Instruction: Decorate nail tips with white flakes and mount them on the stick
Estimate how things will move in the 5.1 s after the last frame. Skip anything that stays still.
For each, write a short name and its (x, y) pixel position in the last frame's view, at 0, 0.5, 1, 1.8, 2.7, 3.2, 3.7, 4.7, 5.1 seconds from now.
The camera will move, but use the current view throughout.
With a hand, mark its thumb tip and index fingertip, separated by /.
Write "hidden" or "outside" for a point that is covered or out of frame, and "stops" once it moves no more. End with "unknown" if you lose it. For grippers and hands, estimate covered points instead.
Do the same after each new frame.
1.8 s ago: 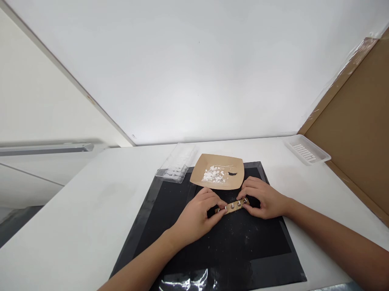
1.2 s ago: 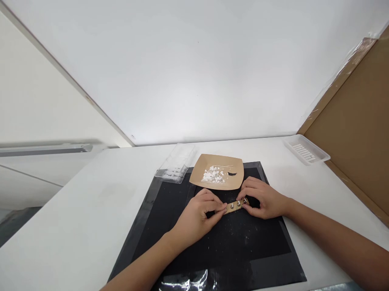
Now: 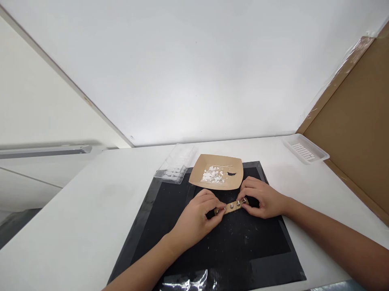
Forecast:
left hand: (223, 208)/(227, 209) (224, 208)/(227, 211) (223, 209)/(225, 212) (219, 208)/(221, 213) (212, 192)/(207, 200) (209, 188)/(210, 185) (208, 185)/(207, 189) (212, 189)/(204, 198) (212, 191)/(205, 202)

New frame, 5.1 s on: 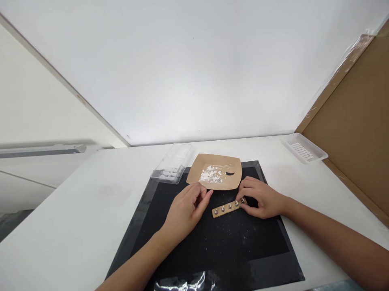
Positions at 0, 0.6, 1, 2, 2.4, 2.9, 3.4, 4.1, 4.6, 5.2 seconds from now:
wooden stick with metal nail holders: (229, 208) (229, 208) (229, 207) (231, 198) stops
left hand: (209, 191)/(202, 203) (206, 189)/(199, 202) (206, 190)/(200, 201) (204, 188)/(199, 193) (203, 188)/(198, 192) (204, 189)/(199, 193) (205, 186)/(202, 193) (204, 185)/(211, 181) (201, 185)/(200, 188) (199, 186)/(199, 190)
right hand: (242, 205)/(239, 205) (243, 205)/(239, 205) (243, 205)/(239, 204) (245, 198)/(246, 195) (240, 214)/(241, 210) (239, 213)/(241, 212) (238, 210)/(242, 210) (243, 194)/(243, 194) (245, 186)/(243, 188) (223, 167)/(225, 169)

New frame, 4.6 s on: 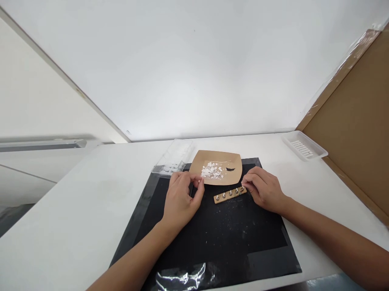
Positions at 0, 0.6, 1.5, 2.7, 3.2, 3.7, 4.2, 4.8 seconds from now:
left hand: (201, 180)/(201, 183) (200, 182)/(200, 185) (218, 204)/(220, 197) (216, 202)/(217, 199) stops
right hand: (245, 182)/(244, 184) (224, 163)/(226, 165) (237, 171)/(237, 173) (304, 149)/(305, 146) (300, 150)/(299, 158) (298, 154)/(300, 159) (293, 153)/(294, 154) (292, 153)/(294, 157)

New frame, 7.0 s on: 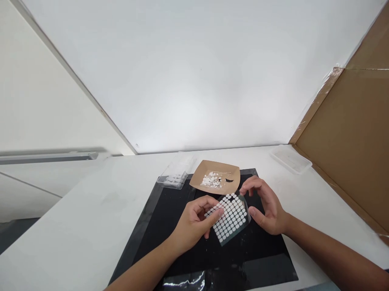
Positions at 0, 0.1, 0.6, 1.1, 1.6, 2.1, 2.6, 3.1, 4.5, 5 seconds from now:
clear sheet of white adhesive dots: (228, 218) (229, 219) (233, 224) (233, 222) (232, 226) (234, 227) (234, 229) (232, 231) (262, 211) (262, 216)
left hand: (225, 210)/(220, 212) (226, 211)/(221, 214) (228, 224)/(225, 214) (224, 219)/(229, 211) (225, 220)/(231, 213) (226, 223)/(230, 218) (226, 224)/(231, 221) (227, 221)/(230, 223) (211, 206)/(215, 208) (212, 207)/(215, 209)
right hand: (249, 211)/(244, 192) (249, 211)/(242, 193) (236, 210)/(238, 201) (234, 219)/(234, 212) (236, 222)/(235, 215) (235, 223)/(235, 217) (236, 225)/(234, 218) (235, 227)/(234, 218) (255, 198)/(249, 192) (238, 213)/(234, 205)

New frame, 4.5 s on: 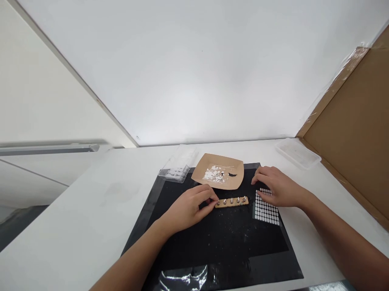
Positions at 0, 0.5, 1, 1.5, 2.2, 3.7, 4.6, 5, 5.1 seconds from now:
right hand: (259, 193)/(254, 187) (241, 208)/(237, 200) stops

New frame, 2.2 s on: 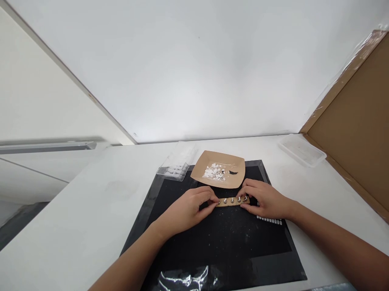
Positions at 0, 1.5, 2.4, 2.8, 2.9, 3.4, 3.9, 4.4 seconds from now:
right hand: (243, 206)/(239, 200) (244, 205)/(239, 200) (244, 206)/(239, 200) (243, 206)/(239, 200) (244, 206)/(239, 200) (244, 206)/(239, 200) (252, 202)/(246, 195) (266, 188)/(269, 188)

